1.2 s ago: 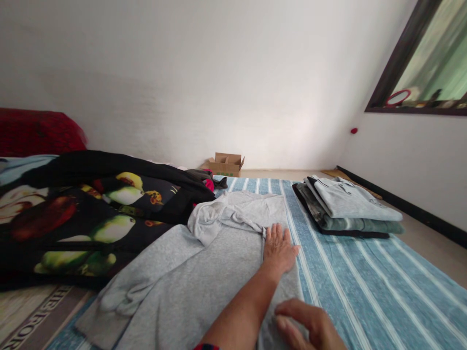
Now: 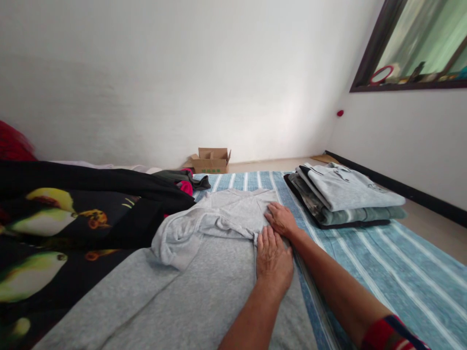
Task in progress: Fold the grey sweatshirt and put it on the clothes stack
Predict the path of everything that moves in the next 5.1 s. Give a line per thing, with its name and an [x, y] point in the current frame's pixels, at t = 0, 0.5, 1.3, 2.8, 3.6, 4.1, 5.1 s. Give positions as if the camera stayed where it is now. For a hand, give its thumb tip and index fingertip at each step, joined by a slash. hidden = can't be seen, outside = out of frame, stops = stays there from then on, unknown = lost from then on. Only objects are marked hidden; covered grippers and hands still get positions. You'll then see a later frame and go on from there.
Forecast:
grey sweatshirt: [215, 270] [212, 273] [212, 273] [205, 272] [211, 272] [208, 270] [206, 275]
left hand: [288, 247]/[277, 231] [292, 249]/[279, 233] [271, 317]/[268, 289] [128, 204]/[118, 205] [241, 258]/[244, 254] [243, 244]/[245, 242] [244, 268]/[249, 264]
right hand: [267, 214]/[267, 209] [260, 206]/[264, 199] [257, 256]/[261, 239] [253, 261]/[260, 238] [254, 259]/[258, 241] [254, 258]/[258, 239] [251, 264]/[250, 243]

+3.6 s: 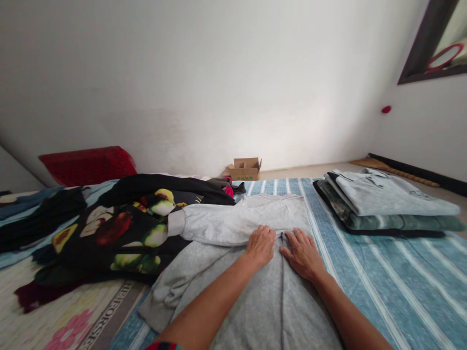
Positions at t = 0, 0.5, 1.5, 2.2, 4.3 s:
grey sweatshirt: [247, 261] [245, 258] [243, 262] hidden [251, 269]
left hand: [271, 243]/[274, 241] [273, 234]/[275, 233] [274, 252]/[278, 250] unknown
right hand: [282, 247]/[286, 234] [282, 245]/[285, 232] [280, 250]/[279, 234] [280, 251]/[278, 238] [296, 234]/[289, 229]

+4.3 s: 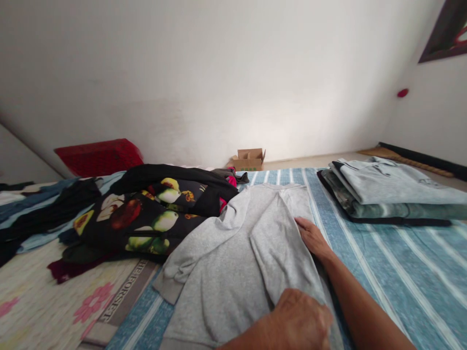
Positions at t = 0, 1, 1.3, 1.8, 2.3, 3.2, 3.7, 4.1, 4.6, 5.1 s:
grey sweatshirt: [252, 253] [251, 251] [251, 257] [251, 257] [251, 257] [251, 257] [251, 257] [253, 264] stops
left hand: [327, 343]/[319, 334] [329, 336]/[313, 288] [331, 341]/[314, 288] [334, 343]/[314, 292] [290, 268]/[269, 237] [315, 318]/[290, 262] [287, 305]/[287, 285] [284, 334]/[299, 328] [288, 331]/[302, 321] [291, 333]/[299, 323]
right hand: [296, 222]/[289, 217] [312, 216]/[311, 213] [301, 219]/[298, 217] [279, 243]/[277, 229] [279, 245]/[277, 230] [280, 243]/[278, 229] stops

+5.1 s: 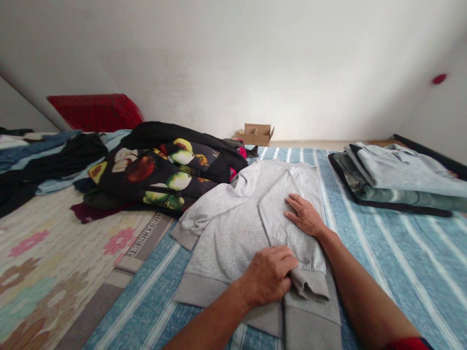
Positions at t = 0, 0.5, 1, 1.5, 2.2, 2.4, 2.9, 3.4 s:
left hand: [290, 279]/[297, 273] [290, 280]/[298, 272] [290, 275]/[299, 269] [288, 275]/[299, 271] [288, 276]/[299, 271] [290, 276]/[299, 270] [293, 291]/[301, 279] [293, 281]/[301, 275]
right hand: [285, 213]/[285, 201] [285, 211]/[284, 200] [308, 286]/[304, 279] [321, 291]/[305, 278] [327, 294]/[313, 287] [316, 297]/[302, 286] [308, 288]/[302, 292] [302, 287]/[299, 282]

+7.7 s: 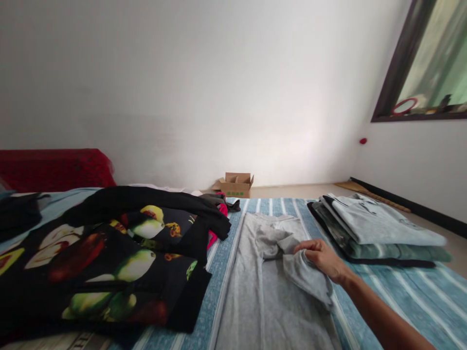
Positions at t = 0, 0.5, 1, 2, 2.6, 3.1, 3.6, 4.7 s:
grey sweatshirt: [274, 277] [276, 282] [286, 301] [293, 305] [289, 301] [291, 310] [289, 317] [286, 316]
right hand: [304, 257]/[296, 258] [303, 250]/[296, 252] [318, 246]/[306, 243] [332, 255]/[321, 251] [329, 260]/[318, 255] [331, 262]/[320, 258] outside outside

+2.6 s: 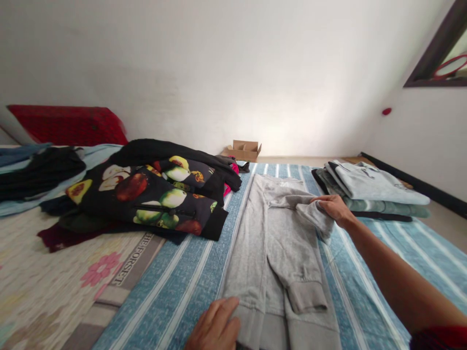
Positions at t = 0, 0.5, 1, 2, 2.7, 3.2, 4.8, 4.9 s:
grey sweatshirt: [281, 238] [283, 240] [281, 240] [279, 239] [276, 229] [276, 229] hidden hidden
right hand: [318, 205]/[309, 203] [319, 207]/[311, 206] [276, 293]/[262, 294] [250, 325]/[252, 325] [241, 311]/[253, 302] [243, 293]/[255, 284] unknown

